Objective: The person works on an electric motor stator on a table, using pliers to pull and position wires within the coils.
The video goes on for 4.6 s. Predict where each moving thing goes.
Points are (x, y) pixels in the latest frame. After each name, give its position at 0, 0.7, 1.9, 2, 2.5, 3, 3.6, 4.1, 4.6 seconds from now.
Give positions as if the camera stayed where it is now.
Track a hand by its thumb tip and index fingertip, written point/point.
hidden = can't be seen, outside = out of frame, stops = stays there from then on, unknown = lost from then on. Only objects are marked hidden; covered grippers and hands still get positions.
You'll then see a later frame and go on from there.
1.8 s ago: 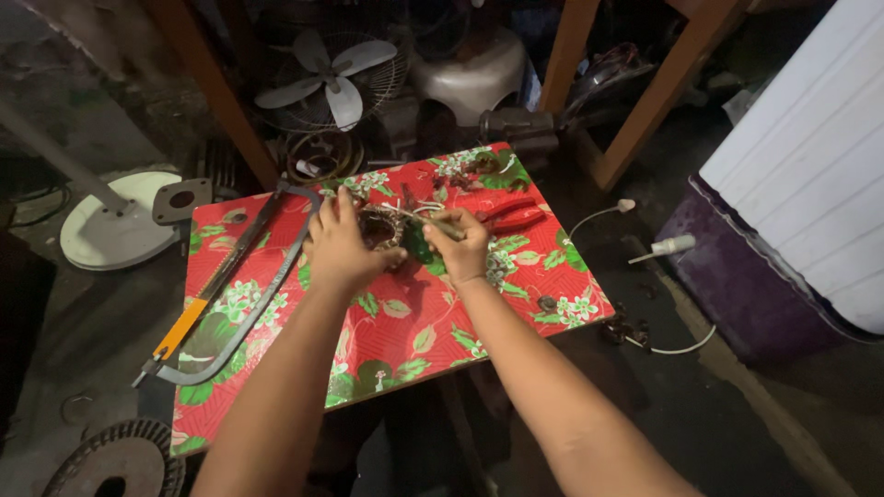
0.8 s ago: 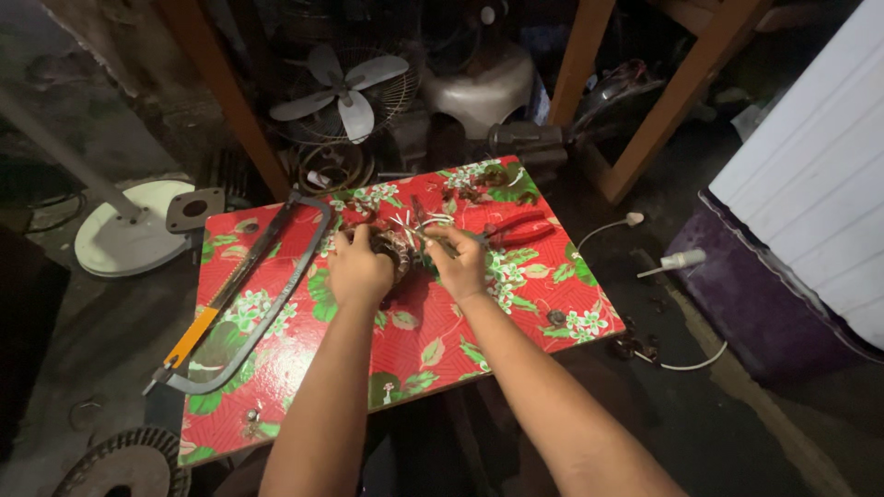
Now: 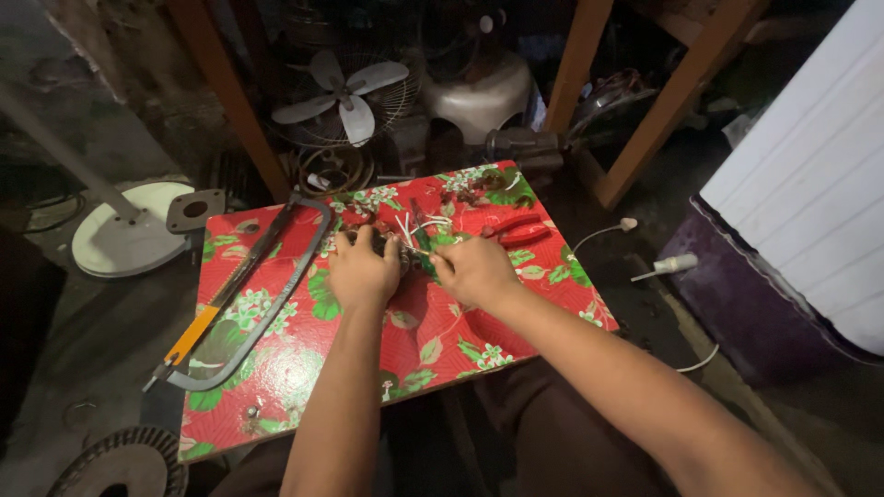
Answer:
motor stator with copper coils and white wires: (387, 253) (390, 248) (390, 253) (393, 254) (396, 254) (395, 255) (391, 253) (387, 258) (374, 267)
left hand: (394, 239)/(370, 228) (415, 257)/(370, 227) (411, 275)/(368, 239) (410, 271)/(367, 235) (408, 269)/(366, 236) (415, 266)/(362, 234) (417, 274)/(372, 227) (415, 276)/(375, 223) (441, 436)/(468, 432)
right hand: (432, 257)/(436, 259) (432, 265)/(441, 266) (423, 274)/(422, 272) (418, 272)/(420, 270) (429, 271)/(430, 269) (421, 259)/(428, 262) (416, 254)/(429, 249) stops

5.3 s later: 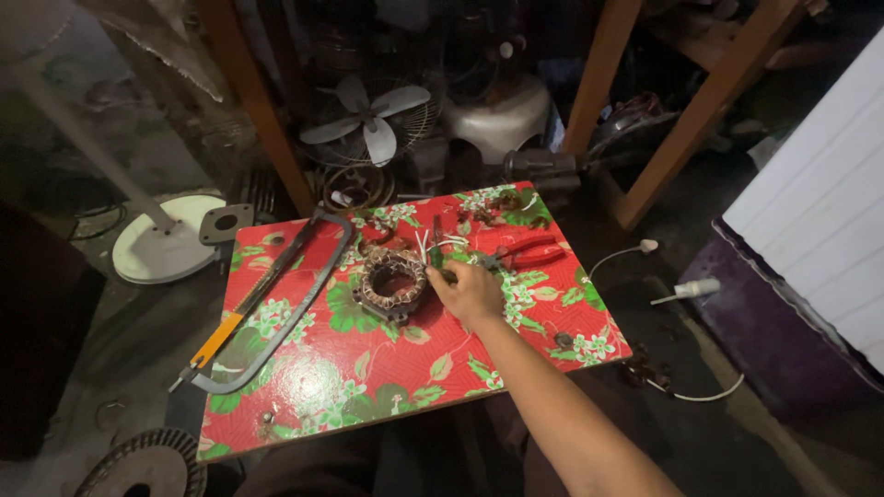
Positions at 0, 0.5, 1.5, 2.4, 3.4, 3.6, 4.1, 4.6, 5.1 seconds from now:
motor stator with copper coils and white wires: (391, 284) (391, 284) (399, 275) (409, 275) stops
left hand: (281, 407)/(290, 385) (252, 402)/(254, 382) (425, 303)/(400, 242) (429, 304)/(402, 244) (425, 296)/(398, 246) (427, 292)/(394, 245) stops

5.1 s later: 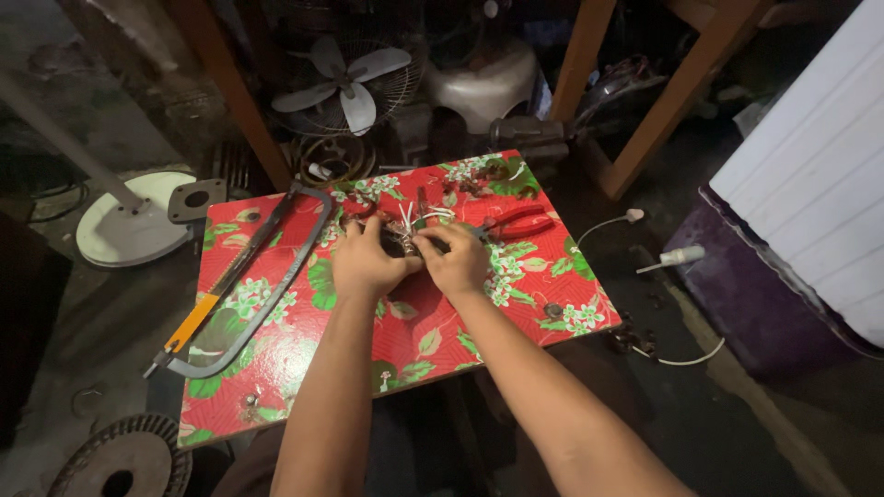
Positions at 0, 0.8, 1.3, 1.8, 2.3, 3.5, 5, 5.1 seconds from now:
right hand: (417, 238)/(424, 233) (415, 236)/(431, 238) (417, 240)/(434, 248) (425, 228)/(436, 237) (421, 230)/(435, 234) (423, 241)/(440, 238) (432, 234)/(450, 237) (442, 235)/(455, 235)

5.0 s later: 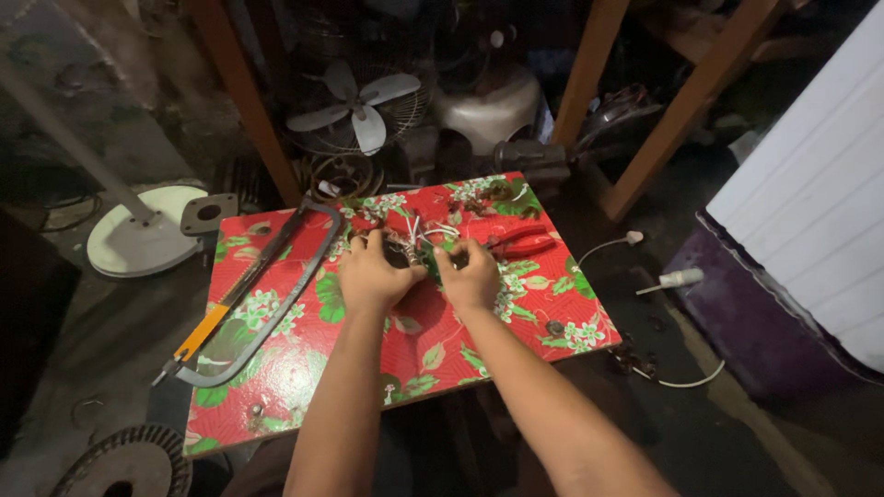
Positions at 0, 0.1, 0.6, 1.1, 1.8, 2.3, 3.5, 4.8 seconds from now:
red-handled pliers: (514, 242) (514, 242) (501, 253) (503, 246) (455, 235) (449, 234) (471, 232) (471, 238)
left hand: (422, 273)/(381, 236) (423, 273)/(380, 236) (422, 278)/(382, 239) (421, 277)/(381, 239) (419, 278)/(381, 238) (420, 277)/(381, 239) (421, 277)/(383, 238) (410, 246)/(397, 238)
right hand: (439, 251)/(456, 254) (448, 252)/(461, 253) (506, 276)/(505, 236) (508, 271)/(513, 245) (480, 252)/(474, 235) (475, 247)/(470, 232) (471, 252)/(486, 231) (470, 256)/(489, 231)

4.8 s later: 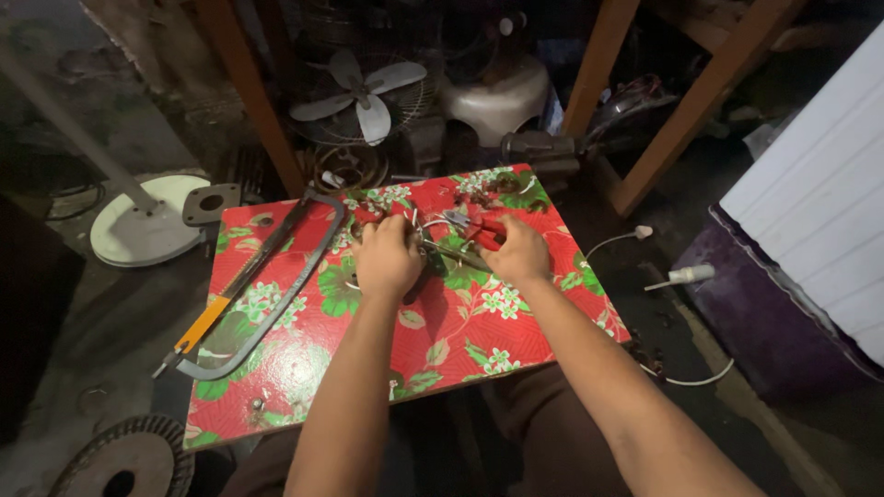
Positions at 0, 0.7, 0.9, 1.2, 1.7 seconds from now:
left hand: (417, 238)/(404, 230) (416, 234)/(408, 221) (424, 239)/(414, 231) (422, 235)/(413, 230) (427, 240)/(427, 235)
right hand: (478, 249)/(498, 223) (480, 251)/(499, 222) (480, 251)/(498, 224) (495, 251)/(496, 232) (493, 255)/(484, 243)

